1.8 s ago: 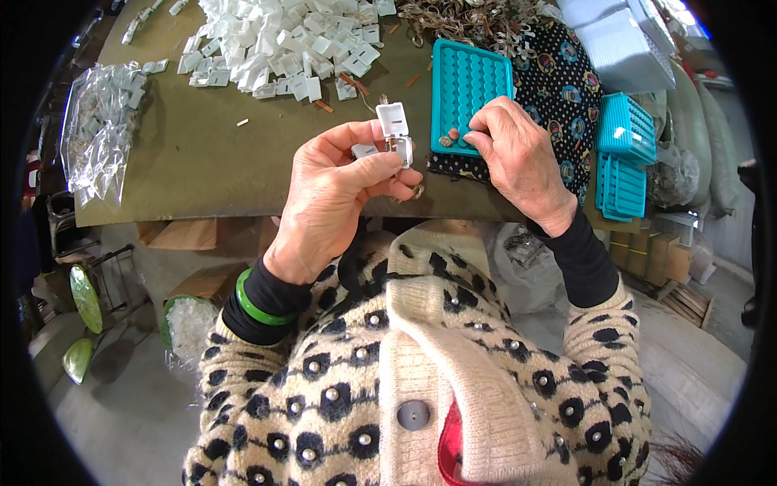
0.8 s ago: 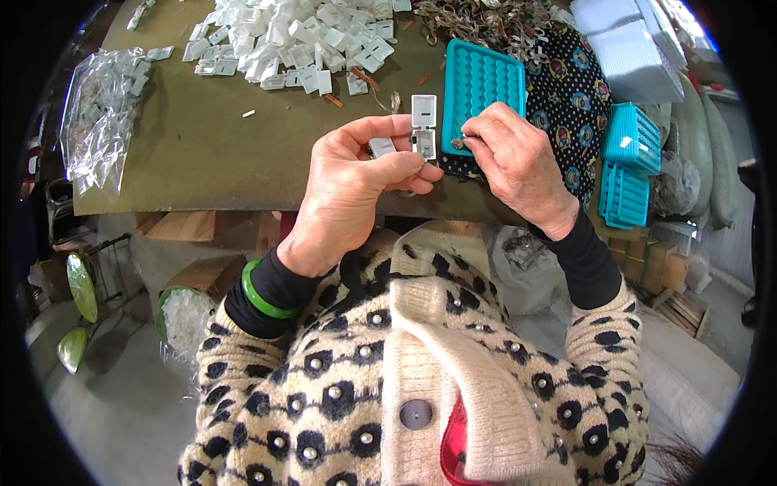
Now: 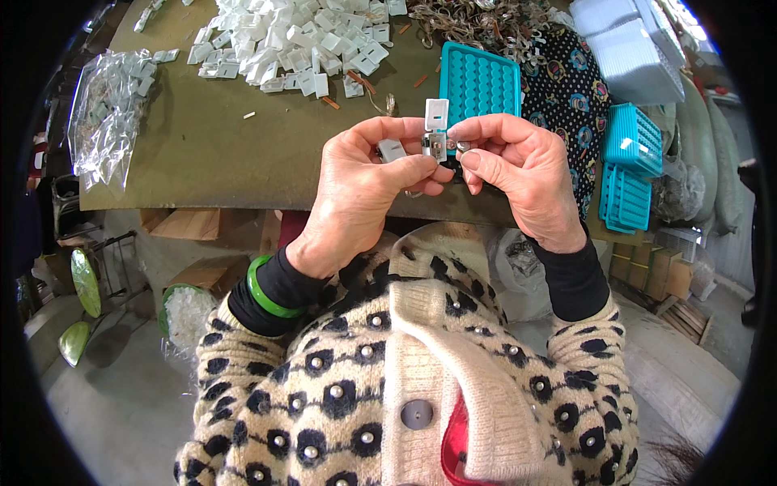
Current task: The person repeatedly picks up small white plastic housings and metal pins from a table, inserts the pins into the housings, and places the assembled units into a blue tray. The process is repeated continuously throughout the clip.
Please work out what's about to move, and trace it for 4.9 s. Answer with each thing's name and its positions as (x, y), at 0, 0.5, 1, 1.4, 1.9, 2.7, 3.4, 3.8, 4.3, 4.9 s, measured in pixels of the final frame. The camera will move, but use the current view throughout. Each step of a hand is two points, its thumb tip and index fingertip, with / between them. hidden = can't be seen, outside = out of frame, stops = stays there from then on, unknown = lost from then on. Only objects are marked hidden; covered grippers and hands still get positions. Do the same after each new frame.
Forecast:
white hinged plastic housing with wire: (435, 131) (430, 126) (411, 125) (426, 113) (432, 114) (428, 123) (413, 132) (414, 142) (394, 138) (415, 144)
closed white plastic housing: (391, 151) (384, 150) (369, 143) (374, 139) (377, 141) (376, 144) (366, 137) (367, 137) (368, 137) (380, 143)
silver button cell battery: (463, 147) (430, 143) hidden hidden hidden hidden hidden hidden hidden hidden
silver button cell battery: hidden hidden (452, 144) (449, 124) (435, 123) hidden hidden hidden hidden hidden
left hand: (433, 156)/(430, 128) (425, 153)/(424, 126) (403, 133)/(406, 126) (403, 131)/(418, 106) (409, 135)/(418, 115) (410, 141)/(408, 124) (388, 127)/(395, 120) (394, 126)/(397, 147) (383, 140)/(381, 121) (399, 139)/(409, 121)
right hand: (464, 151)/(453, 135) (441, 145)/(441, 137) (459, 152)/(460, 140) (458, 127)/(464, 119) (443, 129)/(451, 119) (437, 119)/(431, 74) (408, 148)/(402, 110) (404, 147)/(410, 115) (550, 130)/(547, 120) (528, 103)/(530, 104)

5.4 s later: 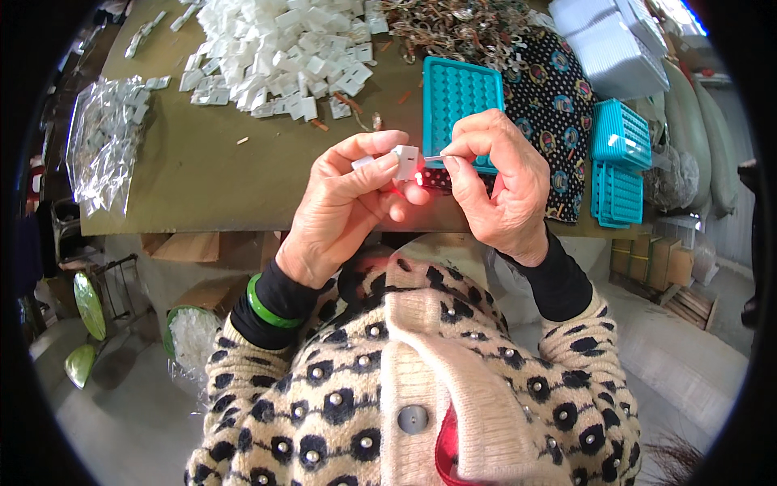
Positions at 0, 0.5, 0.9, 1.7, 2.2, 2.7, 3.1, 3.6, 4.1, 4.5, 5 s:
white hinged plastic housing with wire: (406, 163) (401, 162) (405, 161) (384, 160) (365, 170) (368, 185) (365, 205) hidden hidden hidden hidden
empty teal plastic tray: (463, 111) (463, 111) (463, 111) (492, 102) (666, 194) (610, 191) (593, 199) stops
small circuit module with coiled wire: (370, 122) (370, 122) (370, 122) (370, 122) (370, 122) (370, 122) (370, 122) (355, 105) (348, 130) (376, 160) (402, 181)
thin plastic pull tab: (432, 158) (408, 159) (410, 157) hidden hidden hidden hidden hidden hidden hidden hidden
left hand: (385, 155)/(400, 136) (381, 155)/(395, 138) (385, 154)/(401, 135) (375, 150)/(382, 139) (368, 148)/(371, 145) (377, 155)/(391, 151) (384, 176)/(394, 168) (323, 145)/(325, 123) (341, 139)/(343, 126) (350, 158)/(367, 155) (378, 181)/(383, 184)
right hand: (456, 154)/(459, 152) (427, 159)/(428, 157) (429, 161)/(431, 152) (497, 144)/(505, 144) (671, 231)/(676, 226) (612, 174)/(614, 173) (454, 139)/(454, 133) (372, 110)/(373, 105) (366, 144)/(362, 130) (394, 167)/(394, 164) (418, 189)/(420, 185)

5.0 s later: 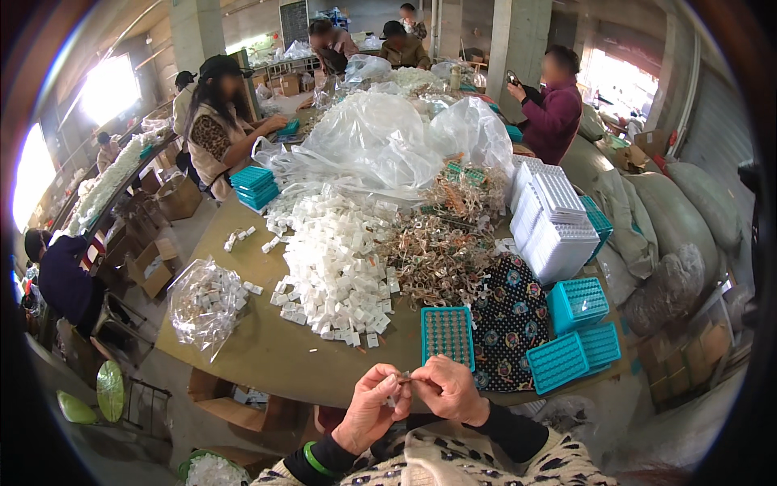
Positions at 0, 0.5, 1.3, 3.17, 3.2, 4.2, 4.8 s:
white hinged plastic housing with wire: hidden hidden hidden (362, 364) (361, 363) (379, 353) (380, 354)
white hinged plastic housing: hidden hidden (289, 311) (375, 350) (374, 349) (397, 338) (397, 335)
small circuit module with coiled wire: (406, 378) (402, 391) (400, 374) (392, 361) (392, 360) (419, 349) (409, 355)
left hand: (392, 377)/(395, 380) (387, 388)/(391, 395) (292, 316)/(288, 309) (372, 367)/(375, 348) (371, 366)/(373, 348) (394, 358)/(389, 337) (401, 358)/(393, 342)
right hand: (416, 382)/(415, 379) (412, 389)/(415, 389) (399, 375)/(400, 369) (392, 358)/(395, 355) (393, 357)/(395, 354) (422, 348)/(424, 346) (411, 358)/(413, 350)

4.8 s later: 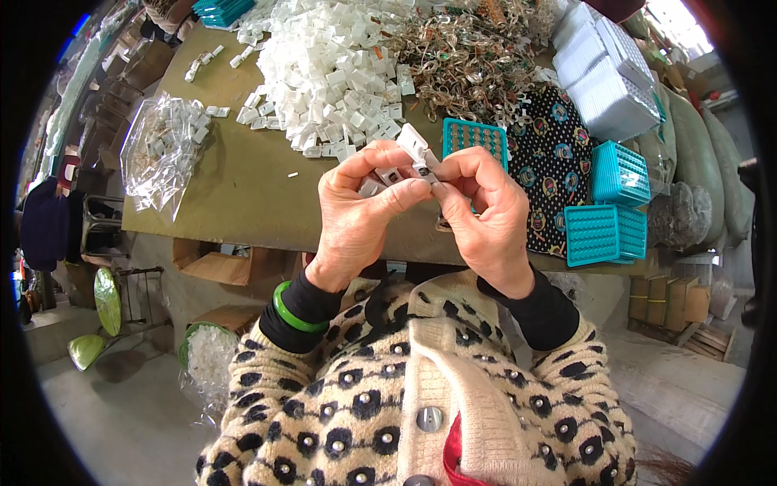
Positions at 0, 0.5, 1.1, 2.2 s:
white hinged plastic housing with wire: (390, 176) (374, 189) (370, 200) hidden
closed white plastic housing: (370, 187) (365, 203) (359, 210) (401, 195)
white hinged plastic housing: (418, 148) (405, 164) (379, 159) (422, 190)
small circuit module with coiled wire: (433, 181) (421, 180) (403, 178) (422, 225)
left hand: (421, 186)/(411, 159) (402, 178)/(391, 164) (379, 173)/(378, 161) (425, 202)/(421, 190)
right hand: (435, 186)/(439, 175) (424, 184)/(429, 177) (406, 185)/(414, 187) (493, 140)/(497, 139)

